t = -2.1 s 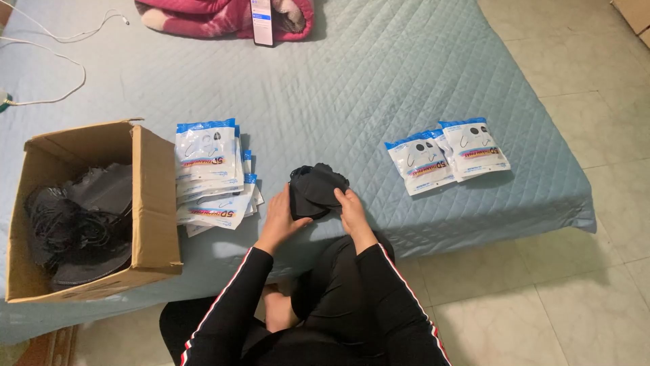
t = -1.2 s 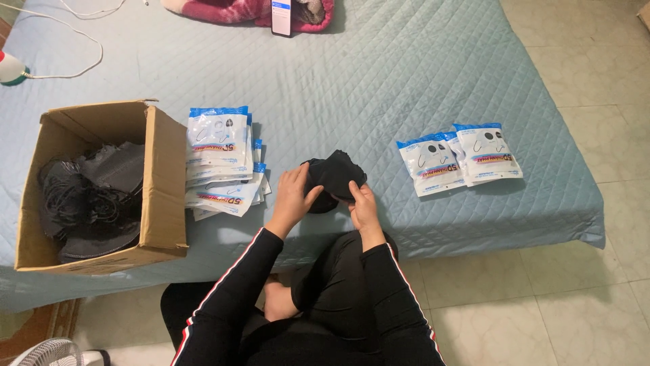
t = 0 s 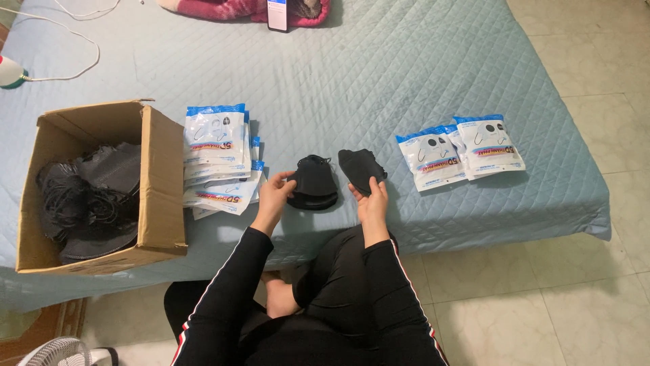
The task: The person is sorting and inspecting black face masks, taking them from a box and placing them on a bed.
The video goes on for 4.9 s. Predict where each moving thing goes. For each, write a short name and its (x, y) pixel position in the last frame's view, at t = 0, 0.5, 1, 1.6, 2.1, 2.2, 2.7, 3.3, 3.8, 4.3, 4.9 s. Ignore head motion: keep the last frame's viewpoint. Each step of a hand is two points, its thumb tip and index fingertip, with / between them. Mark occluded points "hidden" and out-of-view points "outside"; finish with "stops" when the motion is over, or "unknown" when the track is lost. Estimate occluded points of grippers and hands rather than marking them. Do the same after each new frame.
stack of black face masks: (314, 191) (314, 191) (314, 191) (314, 191) (314, 191) (314, 191) (314, 191) (297, 188) (298, 191) stops
small bunch of black face masks: (362, 170) (354, 169) (336, 175) (330, 175) (361, 171) (360, 169) (354, 171) (334, 175) stops
left hand: (294, 183)/(294, 173) (292, 192)/(290, 183) (312, 180)/(304, 165) (305, 178)/(304, 175) (291, 172)/(290, 167) (291, 187)/(291, 180) (309, 209)/(285, 171) (309, 208)/(294, 177) (310, 213)/(291, 174) (310, 215)/(292, 175) (311, 214)/(305, 185)
right hand: (374, 174)/(374, 175) (367, 173)/(368, 174) (348, 179)/(347, 178) (348, 177)/(346, 175) (371, 174)/(372, 172) (370, 175)/(371, 173) (365, 174)/(366, 172) (346, 175)/(349, 171) (348, 178)/(348, 173) (350, 180)/(350, 176) (347, 179)/(343, 175)

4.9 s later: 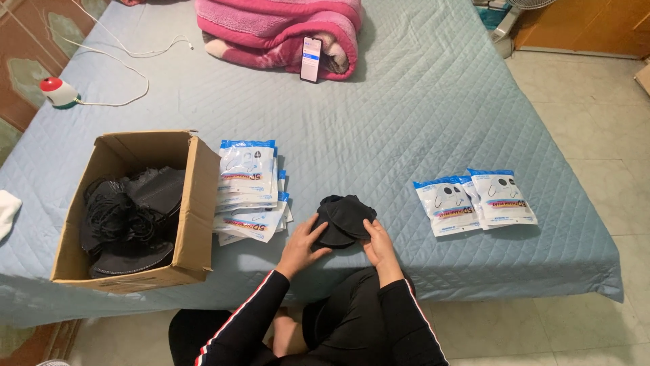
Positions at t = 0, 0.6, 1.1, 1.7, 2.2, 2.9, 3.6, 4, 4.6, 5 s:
small bunch of black face masks: (351, 216) (355, 216) (357, 216) (358, 217) (356, 216) (357, 215) (368, 207) (362, 210) (347, 220) (372, 216)
left hand: (331, 251)/(327, 221) (331, 250)/(323, 218) (331, 250)/(321, 216) (330, 251)/(321, 213) (329, 251)/(320, 212) (328, 248)/(320, 210) (331, 249)/(319, 208) (328, 227)/(316, 200) (324, 219)/(323, 216) (313, 203)/(314, 198)
right hand: (365, 219)/(362, 214) (369, 218)/(366, 217) (370, 219)/(366, 215) (370, 218)/(368, 215) (370, 218)/(367, 215) (371, 217)/(367, 213) (380, 212)/(380, 207) (371, 214)/(371, 207) (370, 217)/(366, 214) (388, 215)/(393, 220)

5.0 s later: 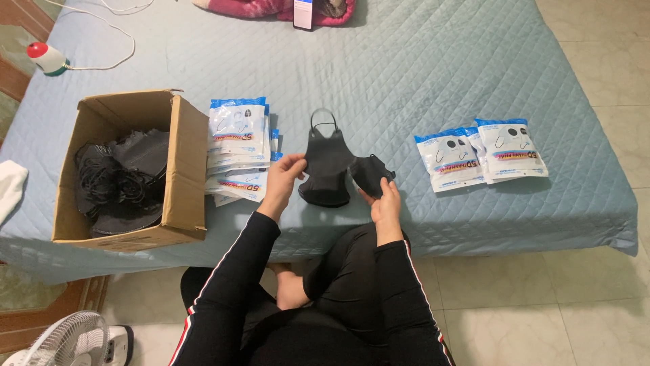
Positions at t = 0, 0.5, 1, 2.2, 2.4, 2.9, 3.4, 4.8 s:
small bunch of black face masks: (371, 175) (366, 178) (339, 190) (331, 193) (332, 193) (332, 193) (331, 192) hidden
left hand: (304, 162)/(305, 156) (307, 191)/(307, 184) (324, 187)/(325, 177) (322, 196)/(322, 184) (325, 200)/(326, 184) (319, 197)/(322, 187) (314, 190)/(317, 179) (314, 188)/(309, 173)
right hand: (386, 173)/(394, 178) (379, 177)/(378, 176) (348, 189)/(349, 182) (340, 198)/(348, 165) (342, 195)/(349, 166) (336, 201)/(352, 165) (340, 205)/(349, 166) (339, 177)/(352, 157)

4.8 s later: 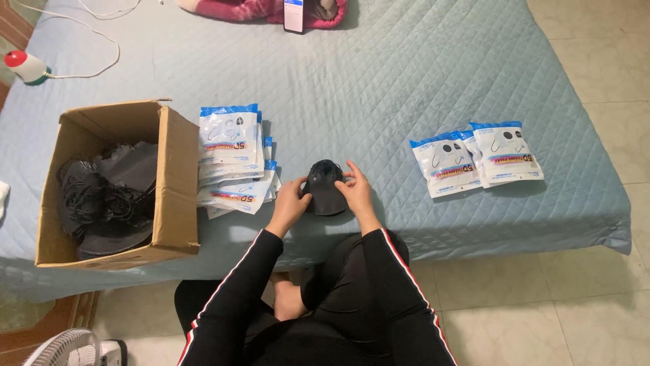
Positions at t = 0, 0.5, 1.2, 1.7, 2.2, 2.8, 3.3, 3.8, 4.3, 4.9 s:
stack of black face masks: (325, 189) (325, 197) (305, 225) (254, 302) (191, 356) outside outside (235, 286) (267, 239) (244, 242)
left hand: (310, 196)/(305, 180) (324, 201)/(312, 187) (307, 211)/(308, 198) (266, 268)/(266, 256) (294, 330)/(305, 308) (283, 326)/(282, 273) (274, 320)/(284, 301) (295, 249)/(289, 222) (307, 225)/(301, 210) (303, 229)/(298, 213)
right hand: (335, 183)/(348, 162) (328, 197)/(340, 187) (327, 209)/(327, 199) (311, 256)/(304, 255) (300, 281)/(304, 287) (288, 304)/(300, 304) (283, 303)/(284, 297) (308, 252)/(304, 220) (324, 231)/(322, 193) (256, 164)/(254, 148)

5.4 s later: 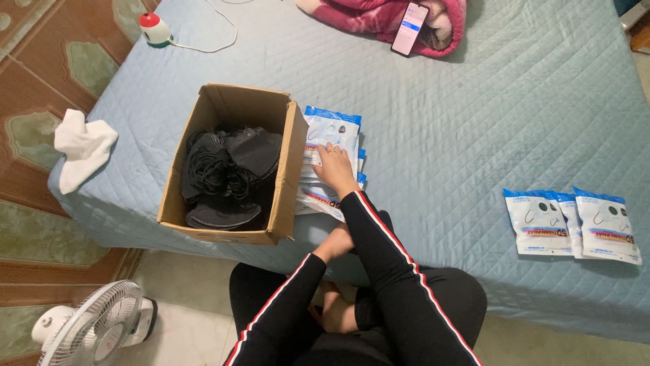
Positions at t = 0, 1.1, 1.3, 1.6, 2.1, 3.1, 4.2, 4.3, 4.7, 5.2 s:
stack of black face masks: hidden (365, 234) (364, 235) (369, 243) (368, 244) (371, 246) (383, 247) (380, 244) (378, 240) (379, 237)
white and blue mask pouch: (330, 140) (440, 185) (421, 209) (404, 209) (405, 215) (410, 216) (410, 213) (410, 214) (407, 214) (399, 208)
left hand: (368, 245)/(363, 226) (367, 242)/(360, 228) (365, 242)/(359, 231) (368, 246)/(366, 236) (366, 242)/(365, 228) (373, 242)/(372, 218) (401, 233)/(389, 223) (389, 225)/(382, 219) (389, 221)/(376, 220) (390, 248)/(377, 223)
right hand: (314, 166)/(319, 146) (446, 203)/(446, 195) (409, 220)/(409, 217) (390, 225)/(394, 226) (391, 233)/(395, 234) (392, 230)/(395, 235) (394, 225)/(394, 222) (395, 225)/(395, 226) stops

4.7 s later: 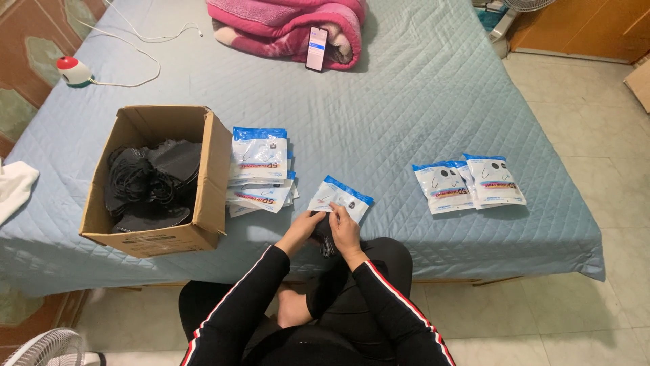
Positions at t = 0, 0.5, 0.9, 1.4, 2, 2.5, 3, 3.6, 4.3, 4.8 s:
white and blue mask pouch: (340, 201) (333, 196) (335, 197) (343, 201) (338, 202) (340, 201) (347, 200) (390, 184) (458, 182) (452, 181)
left hand: (328, 211)/(320, 215) (332, 234)/(320, 217) (322, 226)/(317, 217) (323, 223)/(321, 228) (328, 218)/(328, 222) (304, 215)/(295, 214) (332, 216)/(328, 218) (330, 222)/(329, 211) (330, 228)/(330, 212) (327, 227)/(328, 212)
right hand: (331, 212)/(334, 216) (331, 210)/(333, 214) (326, 215)/(329, 217) (331, 214)/(332, 208) (326, 221)/(327, 215) (346, 212)/(363, 200) (368, 208)/(366, 206) (401, 197)/(403, 196) (475, 197)/(469, 204) (458, 198)/(460, 202)

